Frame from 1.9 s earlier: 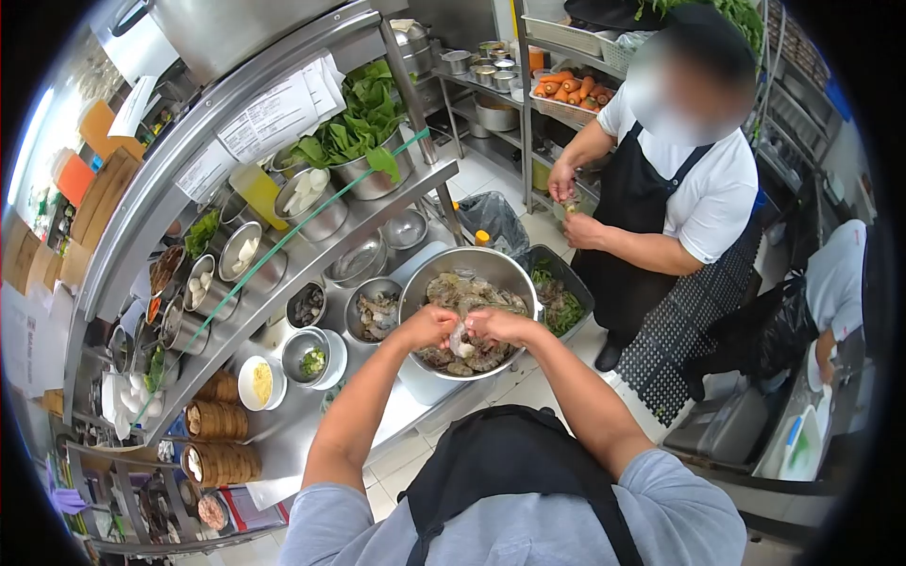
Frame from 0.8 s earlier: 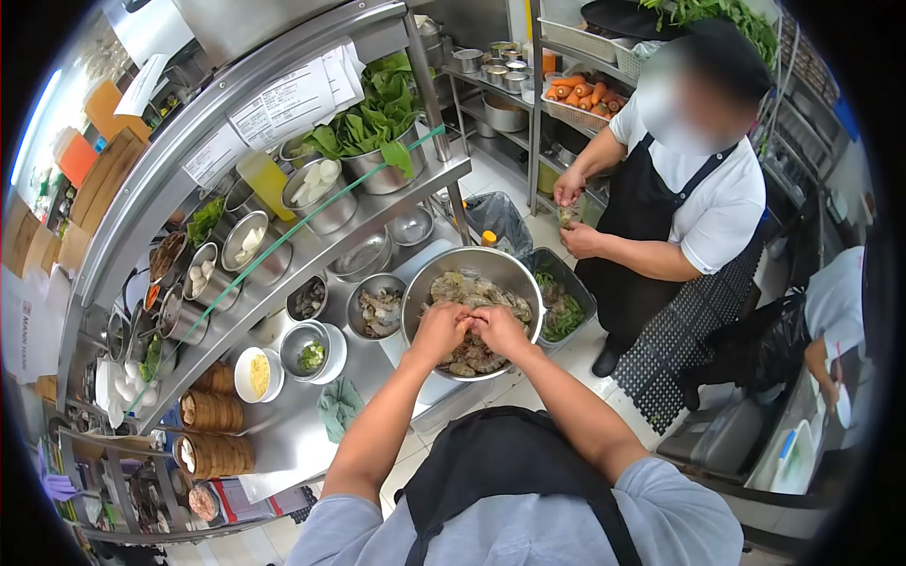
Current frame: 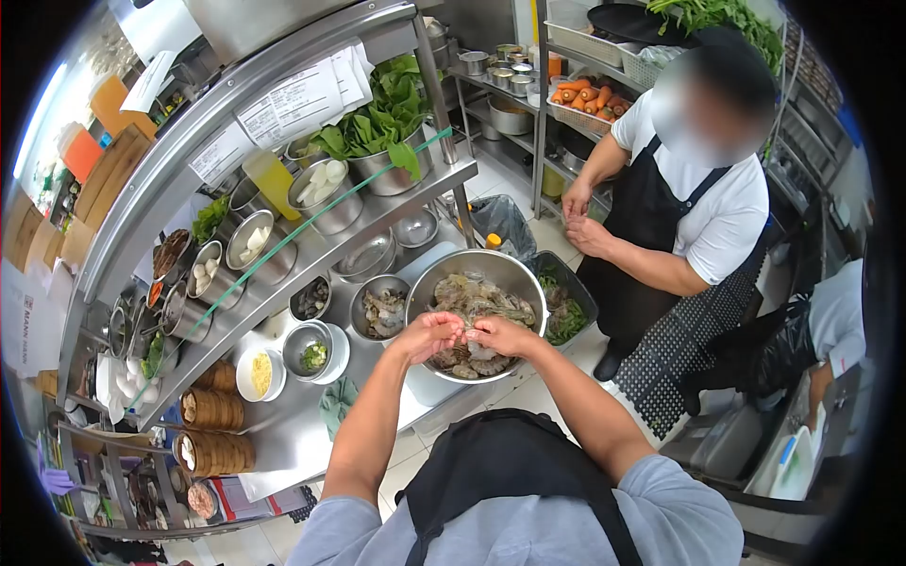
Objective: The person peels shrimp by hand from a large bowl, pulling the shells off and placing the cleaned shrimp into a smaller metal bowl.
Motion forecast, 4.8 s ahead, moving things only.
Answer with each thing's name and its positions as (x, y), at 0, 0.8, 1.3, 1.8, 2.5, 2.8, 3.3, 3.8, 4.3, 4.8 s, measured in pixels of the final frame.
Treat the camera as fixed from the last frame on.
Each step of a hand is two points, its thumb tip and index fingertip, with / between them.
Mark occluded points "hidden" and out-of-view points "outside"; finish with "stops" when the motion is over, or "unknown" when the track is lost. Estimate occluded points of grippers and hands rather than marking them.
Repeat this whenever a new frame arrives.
raw shrimp: (469, 334) hidden hidden (442, 312) hidden hidden hidden hidden hidden hidden
raw shrimp: hidden hidden hidden hidden (476, 308) (477, 311) (481, 307) (524, 308) (507, 280) hidden
left hand: (457, 324)/(461, 323) (474, 313)/(468, 320) (453, 327)/(451, 322) (450, 279)/(450, 290) (492, 318)/(480, 304) (470, 317)/(471, 304) (481, 316)/(482, 299) (483, 244)/(489, 260) (481, 264)/(485, 253) (458, 328)/(457, 320)
right hand: (466, 334)/(475, 341) (466, 330)/(469, 333) (525, 309)/(524, 309) (512, 326)/(513, 315) (480, 301)/(482, 293) (493, 318)/(485, 304) (486, 307)/(489, 290) (535, 291)/(521, 311) (513, 281)/(516, 273) (451, 319)/(454, 336)

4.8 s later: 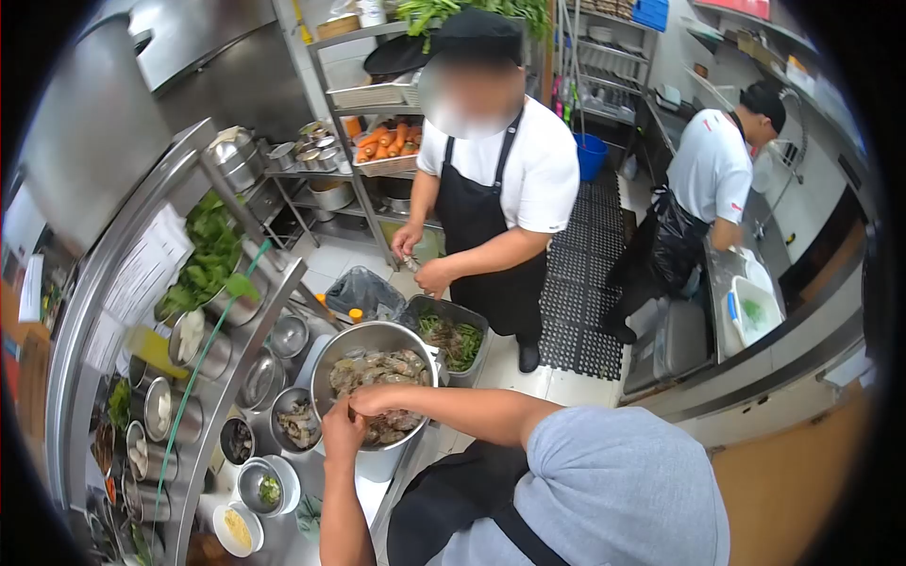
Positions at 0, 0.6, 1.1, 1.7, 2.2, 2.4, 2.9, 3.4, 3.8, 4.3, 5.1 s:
raw shrimp: hidden hidden (359, 388) (368, 391) hidden hidden hidden (368, 391) (353, 399) (359, 397) (369, 403)
left hand: (358, 404)/(354, 398) (349, 400)/(355, 393) (352, 388)/(351, 384) (352, 404)/(348, 399) (374, 404)/(371, 396) (381, 406)/(373, 402) (376, 406)/(371, 407) (369, 390)/(372, 382) (364, 397)/(367, 395) (343, 402)/(342, 403) (358, 397)/(362, 398)
right hand: (351, 400)/(362, 412) (354, 398)/(364, 407) (353, 372)/(356, 389) (372, 374)/(377, 392) (378, 396)/(389, 406) (379, 400)/(388, 414) (378, 400)/(388, 403) (373, 379)/(367, 379) (368, 390)/(377, 402) (369, 392)/(371, 400) (374, 403)/(374, 398)

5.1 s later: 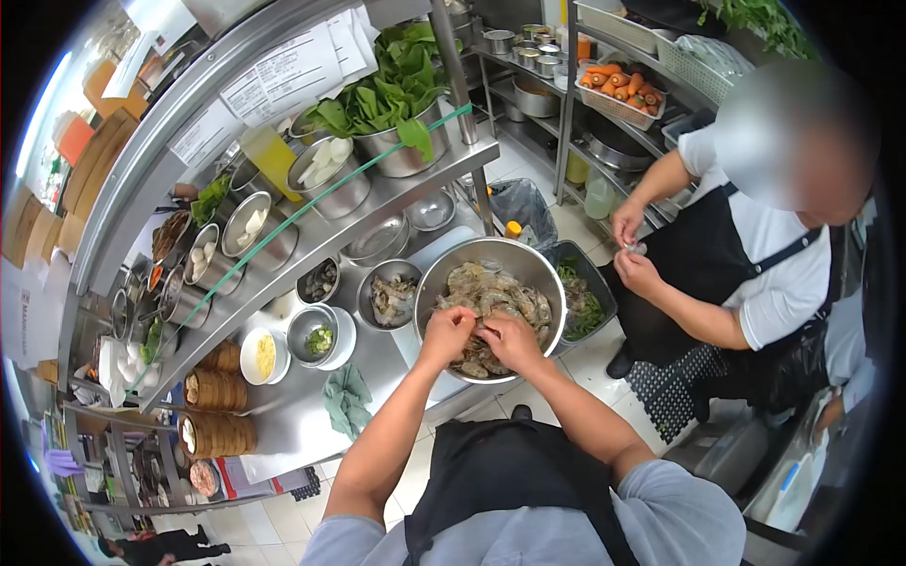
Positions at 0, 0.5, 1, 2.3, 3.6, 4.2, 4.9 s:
raw shrimp: (478, 327) (488, 343) hidden hidden hidden hidden hidden
raw shrimp: hidden hidden hidden (479, 310) (507, 283) (515, 307) (495, 315)
left hand: (471, 315)/(473, 318) (470, 322)/(474, 325) (465, 319)/(462, 319) (482, 317)/(478, 300) (483, 278)/(488, 287) (526, 229)/(521, 223) (476, 316)/(475, 307)
right hand: (483, 330)/(486, 325) (485, 327)/(481, 337) (523, 307)/(522, 304) (509, 299)/(509, 275) (534, 272)/(535, 307) (527, 297)/(513, 315) (483, 302)/(479, 325)

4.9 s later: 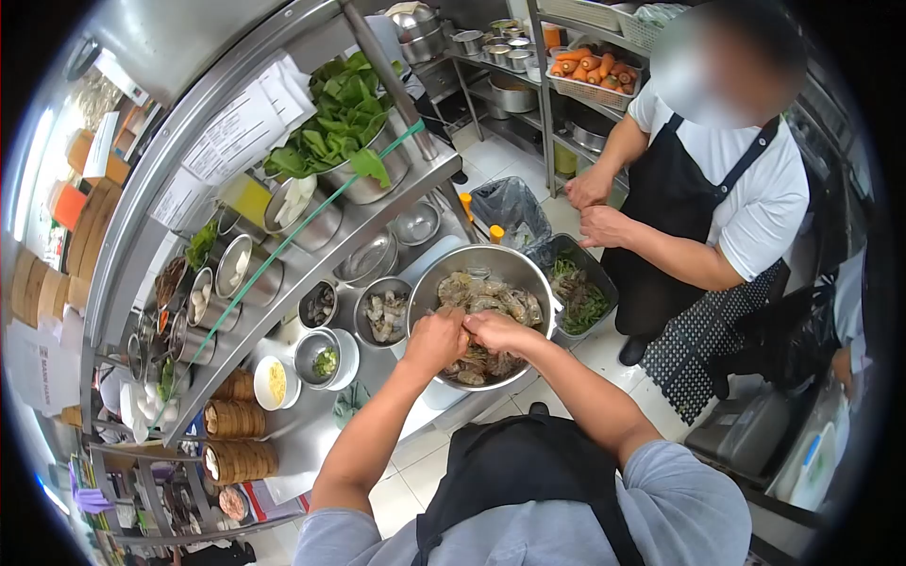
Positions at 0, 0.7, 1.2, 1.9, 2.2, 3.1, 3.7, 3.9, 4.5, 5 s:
raw shrimp: (478, 324) (464, 332) (481, 310) (481, 326) (481, 333) (465, 308) (449, 307) (450, 306) (454, 311) (469, 313)
left hand: (461, 326)/(459, 318) (455, 322)/(470, 314) (443, 321)/(445, 305) (473, 328)/(466, 323) (471, 330)/(468, 328) (472, 317)/(478, 311) (453, 306)/(458, 312) (458, 311)/(463, 318) (456, 318)/(458, 312) (458, 314)/(468, 313)
right hand: (466, 312)/(466, 335) (471, 313)/(468, 329) (484, 309)/(487, 311) (480, 316)/(487, 324) (484, 323)/(492, 332) (478, 303)/(483, 306) (476, 308)/(476, 323) (476, 308)/(473, 325) (486, 317)/(489, 332) (487, 316)/(482, 332)

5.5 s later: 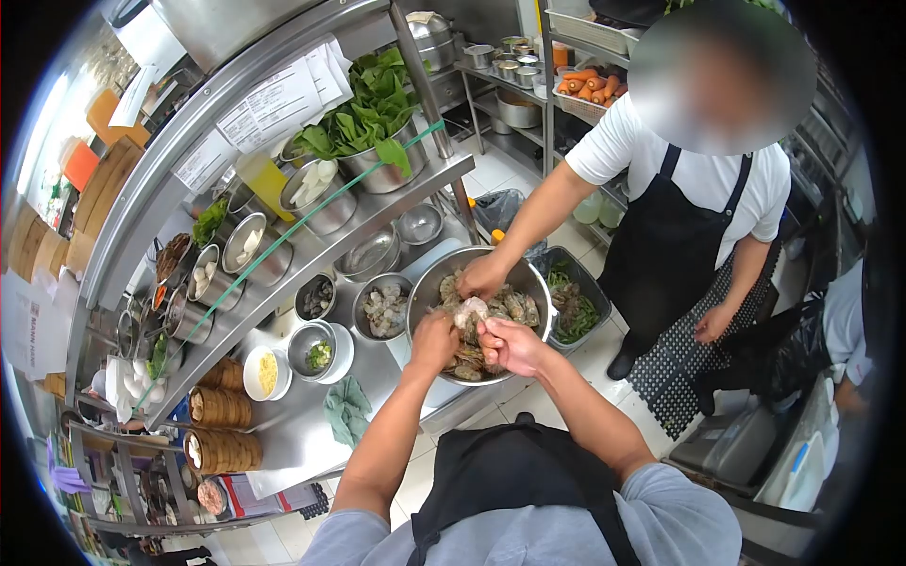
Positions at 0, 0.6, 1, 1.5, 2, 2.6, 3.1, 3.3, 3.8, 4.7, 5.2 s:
raw shrimp: (471, 310) (464, 328) (469, 338) (474, 348) (509, 317) (552, 276) (399, 285) (392, 294) hidden hidden hidden
left hand: (456, 323)/(454, 317) (455, 323)/(457, 320) (451, 341)/(455, 339) (459, 320)/(457, 318) (471, 340)/(462, 340) (448, 346)/(456, 342) (460, 355)/(462, 341) (459, 353)/(455, 343) (465, 313)/(461, 297) (464, 329)/(464, 309) (464, 307)/(459, 316)
right hand: (491, 313)/(486, 324) (468, 334)/(468, 328) (465, 347)/(461, 341) (470, 340)/(468, 350) (466, 353)/(466, 359) (555, 282)/(554, 283) (408, 298)/(406, 296) (389, 286)/(384, 270) (471, 306)/(468, 296) (467, 321)/(473, 320) (493, 297)/(492, 320)

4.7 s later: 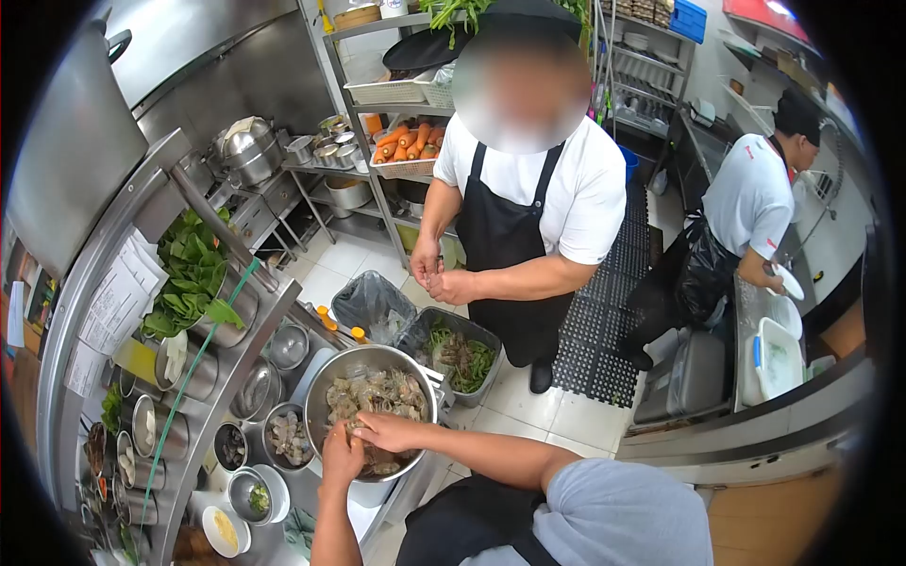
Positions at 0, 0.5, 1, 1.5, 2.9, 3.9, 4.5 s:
raw shrimp: (351, 427) (359, 418) (384, 422) hidden (364, 432) (362, 420) (370, 424)
left hand: (357, 435)/(349, 418) (348, 416)/(348, 425) (351, 349)/(348, 342) (369, 438)/(367, 425) (360, 434)/(364, 423) (355, 434)/(349, 422) (368, 429)/(362, 426)
right hand: (356, 427)/(362, 423) (367, 398)/(375, 418) (377, 411)/(380, 426) (360, 428)/(367, 441) (357, 413)/(361, 433) (365, 403)/(377, 423) (368, 419)/(378, 427)

